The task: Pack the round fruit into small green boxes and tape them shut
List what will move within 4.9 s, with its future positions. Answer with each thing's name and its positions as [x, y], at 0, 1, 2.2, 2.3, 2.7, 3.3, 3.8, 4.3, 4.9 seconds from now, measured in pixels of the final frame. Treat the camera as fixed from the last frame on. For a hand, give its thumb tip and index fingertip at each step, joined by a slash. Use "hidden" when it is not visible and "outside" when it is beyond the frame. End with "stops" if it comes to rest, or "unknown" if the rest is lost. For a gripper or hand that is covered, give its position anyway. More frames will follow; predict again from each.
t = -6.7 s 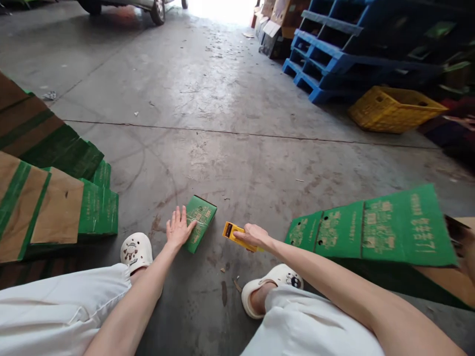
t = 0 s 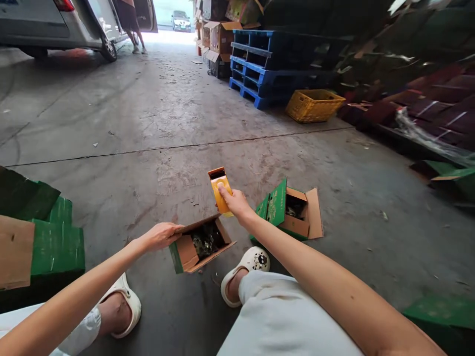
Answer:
yellow tape dispenser: [220, 190] [220, 209] [214, 206] [214, 207] [214, 207] [207, 203] [195, 221] [188, 221] [179, 229]
right hand: [218, 185]/[218, 199] [217, 217]/[224, 216] [207, 220]/[216, 214] [207, 220]/[216, 214] [207, 220]/[216, 214] [204, 212]/[212, 211] [194, 221]/[198, 227] [186, 222]/[193, 227] [177, 230]/[183, 233]

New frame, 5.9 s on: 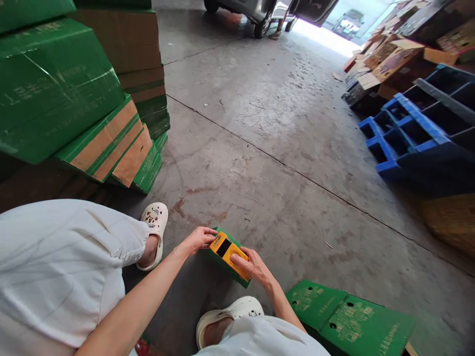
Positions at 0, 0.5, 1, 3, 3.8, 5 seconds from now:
yellow tape dispenser: [230, 254] [230, 255] [238, 263] [232, 256] [235, 260] [249, 275]
left hand: [220, 239]/[218, 235] [221, 237]/[216, 238] [205, 224]/[201, 224] unknown
right hand: [230, 256]/[234, 260] [231, 256]/[234, 266] [239, 265]/[243, 275] [232, 253]/[244, 266] [234, 260]/[246, 271] [246, 269]/[254, 280]

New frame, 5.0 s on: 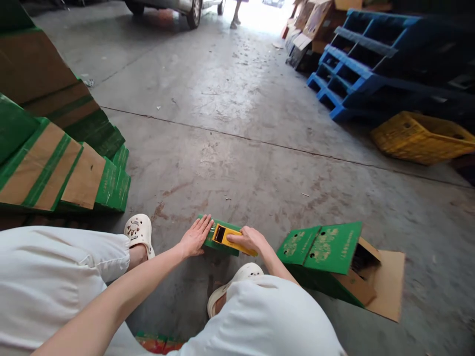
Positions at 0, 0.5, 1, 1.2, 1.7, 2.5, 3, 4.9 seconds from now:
yellow tape dispenser: [232, 238] [233, 235] [248, 243] [248, 242] [248, 246] [269, 257] [281, 267] [240, 235]
small green cardboard box: [219, 235] [219, 232] [218, 232] [217, 232] [215, 232] [208, 235] [209, 236] [211, 230]
left hand: [202, 249]/[213, 218] [208, 244]/[218, 217] [206, 243]/[217, 218] [209, 244]/[219, 218] [220, 249]/[230, 223] [218, 256]/[238, 240] [216, 253]/[237, 240] [210, 233]/[201, 218]
right hand: [228, 235]/[239, 241] [228, 236]/[240, 241] [242, 241]/[255, 246] [242, 240]/[254, 244] [244, 246]/[254, 250] [264, 257]/[275, 262] [278, 267]/[289, 268] [239, 232]/[249, 242]

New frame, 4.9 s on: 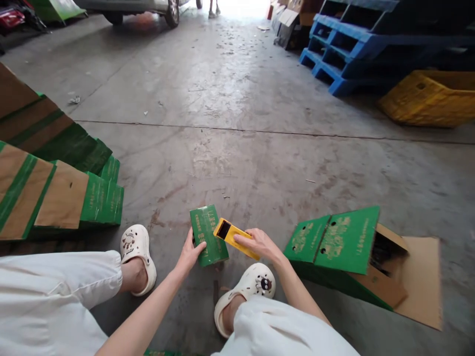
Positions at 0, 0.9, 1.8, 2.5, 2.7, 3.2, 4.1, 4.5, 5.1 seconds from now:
yellow tape dispenser: [236, 238] [227, 238] [222, 235] [254, 227] [252, 226] [246, 227] [215, 228] [243, 238] [223, 232]
small green cardboard box: [208, 235] [210, 227] [210, 227] [210, 227] [210, 227] [210, 228] [195, 226] [192, 224] [187, 221]
left hand: [205, 239]/[196, 224] [208, 226]/[210, 228] [205, 224]/[204, 229] [186, 218]/[187, 222] [192, 219]/[193, 224] [202, 231]/[196, 222] [196, 235]/[180, 216] unknown
right hand: [234, 235]/[247, 245] [228, 239]/[240, 246] [221, 236]/[234, 244] [250, 229]/[265, 231] [248, 229]/[262, 230] [240, 228]/[255, 229] [215, 231]/[226, 236] [241, 240]/[252, 244] [216, 233]/[227, 237]

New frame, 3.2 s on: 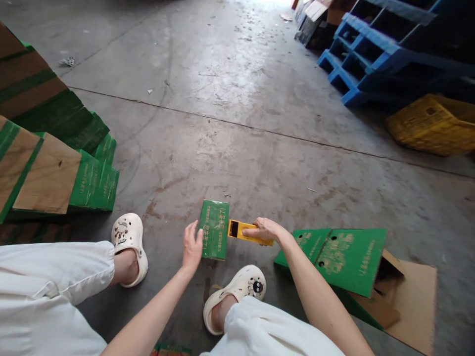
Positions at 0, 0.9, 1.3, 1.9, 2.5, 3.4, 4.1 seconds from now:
yellow tape dispenser: [249, 232] [219, 231] [244, 243] [223, 234] [207, 232] [209, 244] hidden
small green cardboard box: [213, 230] [196, 226] [193, 224] [189, 220] [183, 219] [183, 211] [199, 220]
left hand: [202, 231]/[196, 220] [195, 233]/[179, 211] unknown
right hand: [243, 233]/[256, 236] [219, 236]/[229, 241] [242, 246]/[252, 251] [216, 235]/[227, 239] [204, 233]/[212, 241] [207, 242]/[212, 254] unknown

